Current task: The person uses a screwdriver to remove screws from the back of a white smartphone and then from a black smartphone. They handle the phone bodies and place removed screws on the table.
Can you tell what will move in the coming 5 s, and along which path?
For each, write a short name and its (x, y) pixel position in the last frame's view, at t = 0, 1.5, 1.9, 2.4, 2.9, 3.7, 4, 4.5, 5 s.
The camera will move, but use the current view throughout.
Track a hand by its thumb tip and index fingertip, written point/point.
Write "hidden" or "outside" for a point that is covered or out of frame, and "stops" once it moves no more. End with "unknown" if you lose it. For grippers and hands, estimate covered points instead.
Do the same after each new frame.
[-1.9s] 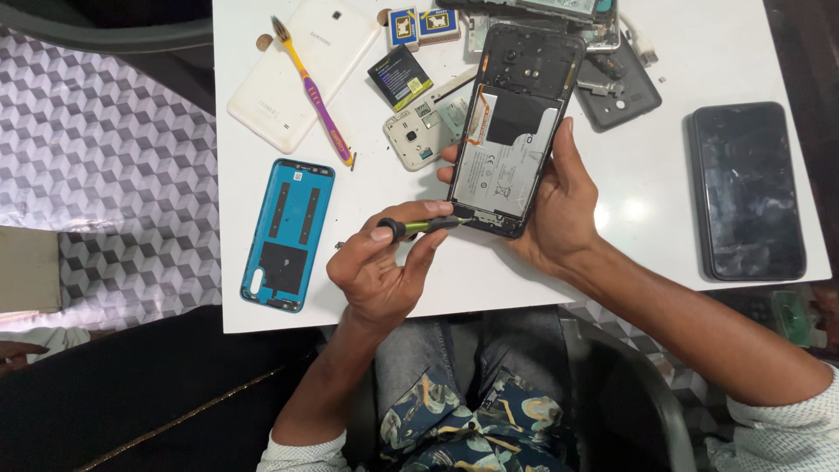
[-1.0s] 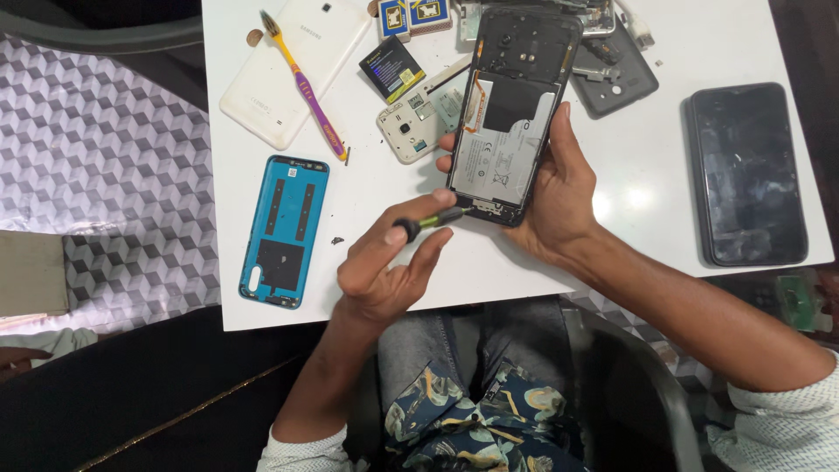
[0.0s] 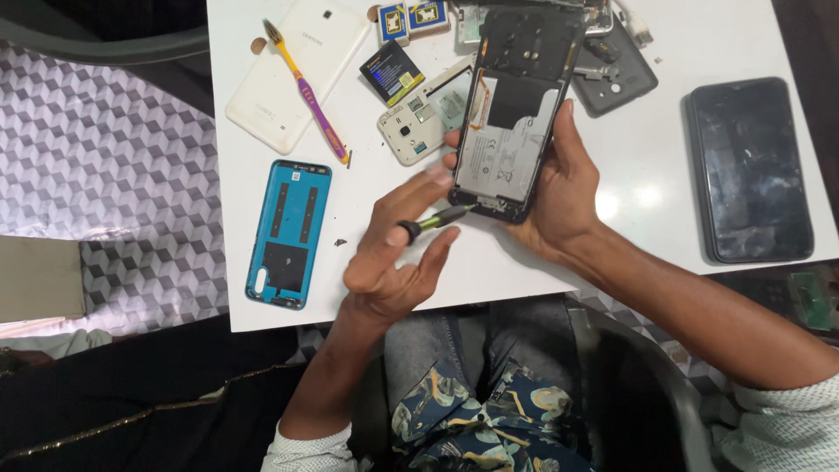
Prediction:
green and black screwdriver: (433, 222) (425, 222) (438, 221) (428, 222) (439, 221) (433, 218) (429, 212) (438, 219) (408, 178)
left hand: (450, 226)/(399, 228) (456, 223)/(396, 234) (451, 221)/(426, 220) (457, 216)/(398, 221) (455, 222)/(432, 221) (465, 216)/(413, 221) (471, 208)/(411, 212) (466, 210)/(405, 220) (433, 198)/(415, 152)

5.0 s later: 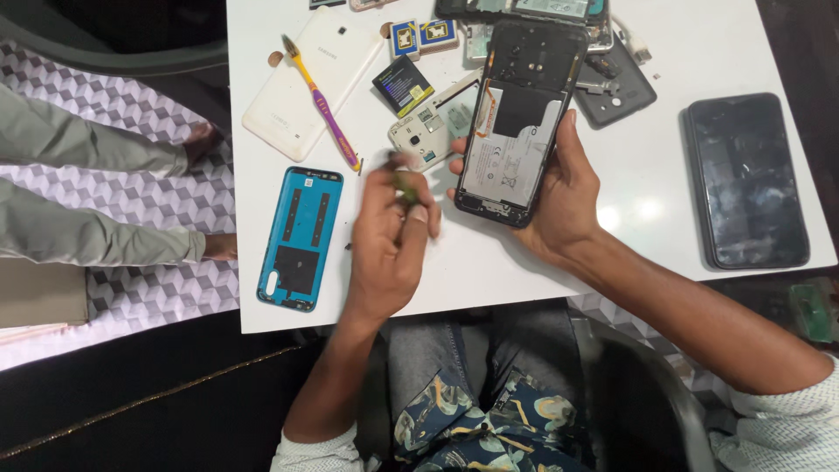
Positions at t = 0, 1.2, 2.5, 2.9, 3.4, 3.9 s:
opened black smartphone with exposed battery: (519, 123) (509, 122) (501, 124) (516, 130) stops
green and black screwdriver: (408, 187) (471, 213) (282, 204) (395, 223) (424, 234) (430, 231)
left hand: (432, 207)/(415, 162) (463, 215)/(457, 208) (302, 211)/(316, 183) (420, 239)/(356, 192) (444, 241)/(386, 235) (451, 236)/(398, 232)
right hand: (578, 108)/(474, 115) (560, 117)/(468, 116) (556, 110)/(456, 125) (573, 121)/(469, 117) (575, 129)/(471, 120) (574, 128)/(468, 121)

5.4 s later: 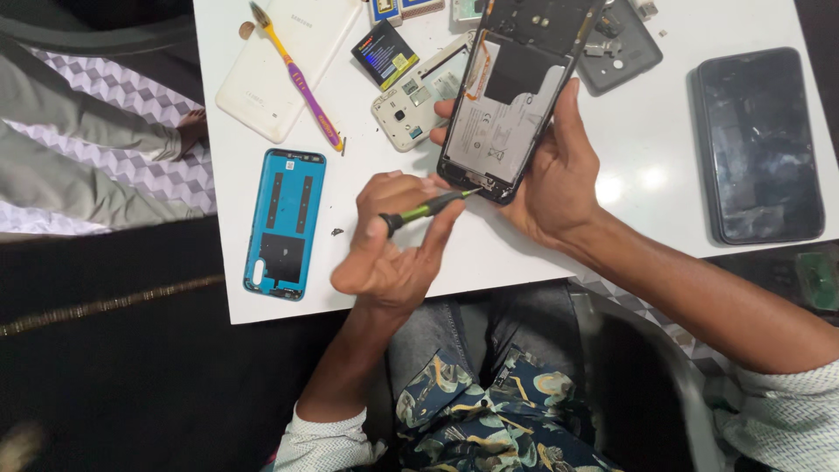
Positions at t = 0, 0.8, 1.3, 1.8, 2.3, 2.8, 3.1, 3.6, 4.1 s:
green and black screwdriver: (422, 211) (422, 218) (435, 216) (431, 217) (420, 222) (429, 219) (426, 217) (424, 222) (436, 227)
left hand: (459, 203)/(386, 224) (460, 210)/(390, 225) (455, 215)/(396, 228) (453, 215)/(398, 226) (458, 213)/(387, 221) (451, 221)/(395, 234) (449, 219)/(392, 232) (459, 219)/(393, 230) (462, 215)/(400, 238)
right hand: (580, 77)/(471, 80) (580, 76)/(466, 89) (576, 77)/(462, 82) (576, 81)/(458, 88) stops

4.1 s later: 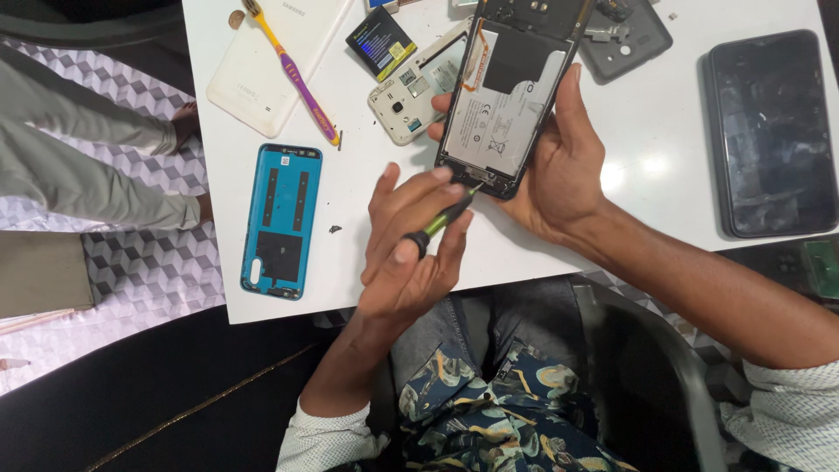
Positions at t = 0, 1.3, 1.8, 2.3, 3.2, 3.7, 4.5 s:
green and black screwdriver: (440, 222) (442, 224) (432, 219) (433, 216) (435, 210) (460, 210) (477, 206)
left hand: (467, 208)/(403, 234) (470, 213)/(410, 239) (470, 208)/(399, 232) (465, 204)/(399, 228) (455, 202)/(450, 178) (474, 215)/(470, 184) (478, 210)/(468, 190)

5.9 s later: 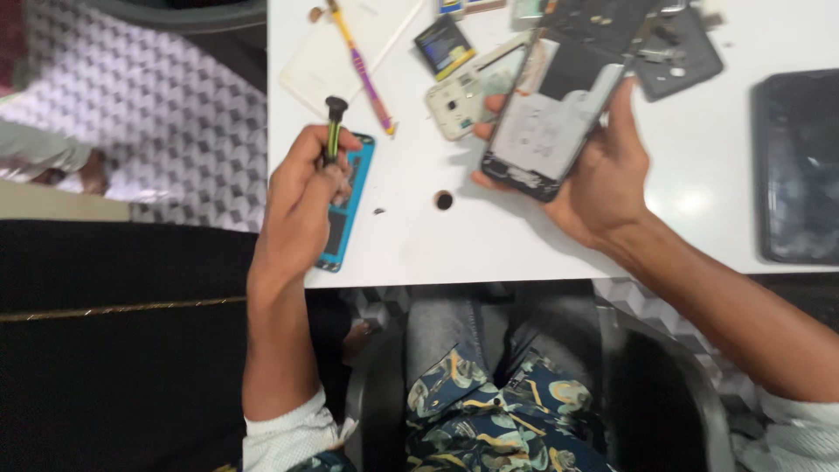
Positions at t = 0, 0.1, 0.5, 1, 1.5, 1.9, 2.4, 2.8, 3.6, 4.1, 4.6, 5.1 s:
opened black smartphone with exposed battery: (568, 85) (570, 85) (593, 112) (591, 117) stops
green and black screwdriver: (333, 142) (368, 159) (432, 197) (465, 206) (473, 208) (476, 206) (490, 213) (480, 209) (493, 206) (503, 215) (502, 222) (497, 214)
left hand: (345, 168)/(361, 150) (378, 188)/(394, 162) (458, 213)/(416, 166) (484, 221)/(431, 200) (490, 213)/(445, 203) (495, 215)/(450, 204) (506, 215)/(464, 203) (514, 207)/(488, 196) (508, 217)/(501, 196) (508, 225)/(499, 209) (523, 216)/(504, 214) (515, 219)/(485, 206)
right hand: (639, 69)/(513, 76) (636, 75)/(514, 75) (673, 125)/(549, 84) (663, 138)/(548, 94) (660, 143)/(551, 99) (660, 143)/(551, 99) (659, 141)/(546, 99) stops

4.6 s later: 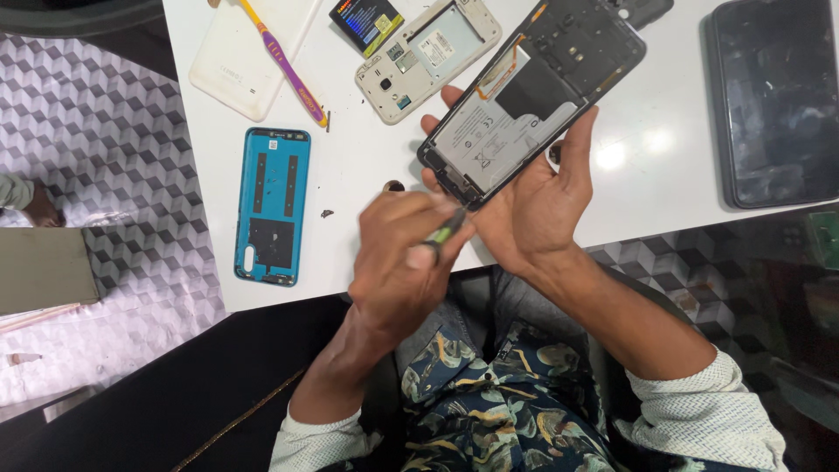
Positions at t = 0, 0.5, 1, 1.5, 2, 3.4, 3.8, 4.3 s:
green and black screwdriver: (443, 233) (433, 230) (435, 232) (440, 229) (433, 233) (431, 236) (436, 239) (424, 239)
left hand: (468, 220)/(440, 228) (460, 225)/(409, 234) (455, 231)/(422, 222) (458, 229)/(424, 228) (461, 224)/(409, 230) (456, 236)/(410, 241) (453, 240)/(428, 251) (464, 225)/(419, 230)

